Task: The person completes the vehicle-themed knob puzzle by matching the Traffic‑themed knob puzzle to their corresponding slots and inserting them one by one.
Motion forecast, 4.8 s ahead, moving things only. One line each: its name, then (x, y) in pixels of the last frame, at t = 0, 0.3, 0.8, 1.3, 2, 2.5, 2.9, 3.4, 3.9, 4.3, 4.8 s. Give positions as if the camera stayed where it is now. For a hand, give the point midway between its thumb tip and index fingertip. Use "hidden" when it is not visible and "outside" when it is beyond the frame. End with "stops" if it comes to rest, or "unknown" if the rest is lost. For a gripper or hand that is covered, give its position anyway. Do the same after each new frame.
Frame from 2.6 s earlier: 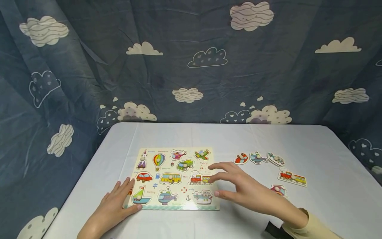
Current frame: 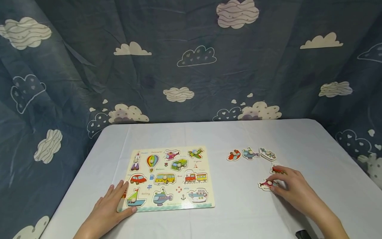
pink helicopter puzzle piece: (268, 185) (268, 186) (265, 183) (255, 184) (231, 181) (213, 166) (200, 156) (185, 152) (174, 156) stops
right hand: (273, 185) (272, 185) (269, 182) (258, 183) (236, 181) (217, 166) (204, 156) (191, 151) (180, 154) (179, 155) (178, 157)

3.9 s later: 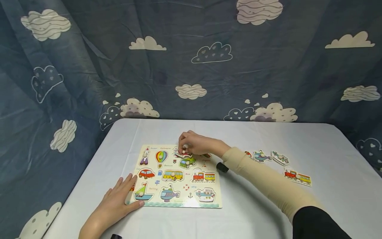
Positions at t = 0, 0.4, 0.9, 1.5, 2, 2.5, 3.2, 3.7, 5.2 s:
right hand: (189, 152) (188, 153) (187, 155) (185, 152) (184, 152) (187, 149) (203, 147) (222, 149) (278, 159)

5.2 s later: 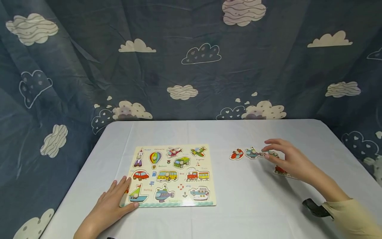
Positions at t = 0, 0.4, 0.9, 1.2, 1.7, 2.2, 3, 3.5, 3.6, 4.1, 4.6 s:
red and yellow train puzzle piece: (286, 172) (286, 172) (286, 172) (287, 171) (286, 172) (273, 171) (244, 170) (229, 169) (224, 169) (209, 170) (200, 175)
right hand: (267, 155) (283, 160) (288, 170) (289, 172) (289, 172) (275, 170) (248, 169) (232, 170) (229, 170) (214, 171) (205, 175)

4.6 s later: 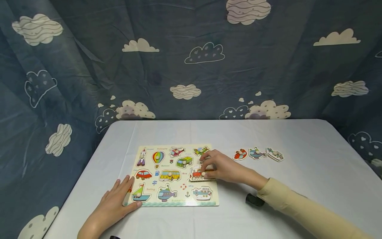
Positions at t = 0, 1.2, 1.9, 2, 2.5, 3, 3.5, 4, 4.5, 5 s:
blue submarine puzzle piece: (257, 153) (257, 153) (257, 153) (257, 153) (257, 153) (257, 153) (257, 153) (257, 153) (256, 154) (247, 162)
right hand: (208, 175) (206, 174) (223, 172) (226, 171) (245, 168) (261, 161) (264, 155) (261, 153) (260, 154) (252, 163)

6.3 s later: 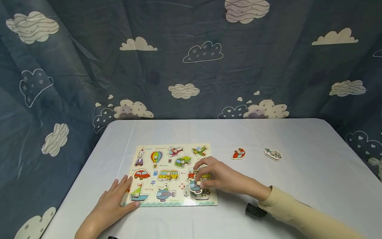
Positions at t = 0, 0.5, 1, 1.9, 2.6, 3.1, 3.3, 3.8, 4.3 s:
blue submarine puzzle piece: (197, 186) (180, 190) (167, 191) (163, 193) stops
right hand: (203, 185) (187, 189) (174, 190) (170, 193) (176, 183) (198, 179) (206, 178) (228, 175) (255, 172)

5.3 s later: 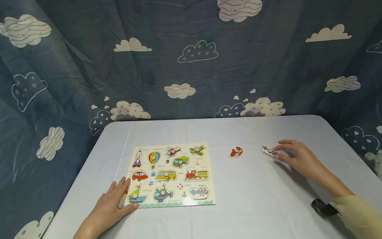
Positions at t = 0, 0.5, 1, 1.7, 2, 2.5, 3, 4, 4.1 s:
white ship puzzle piece: (270, 152) (270, 152) (270, 152) (259, 160) (250, 164) (232, 177) (214, 186) (198, 194) (197, 194)
right hand: (279, 154) (274, 152) (273, 152) (263, 160) (254, 164) (237, 178) (220, 186) (203, 195) (204, 195)

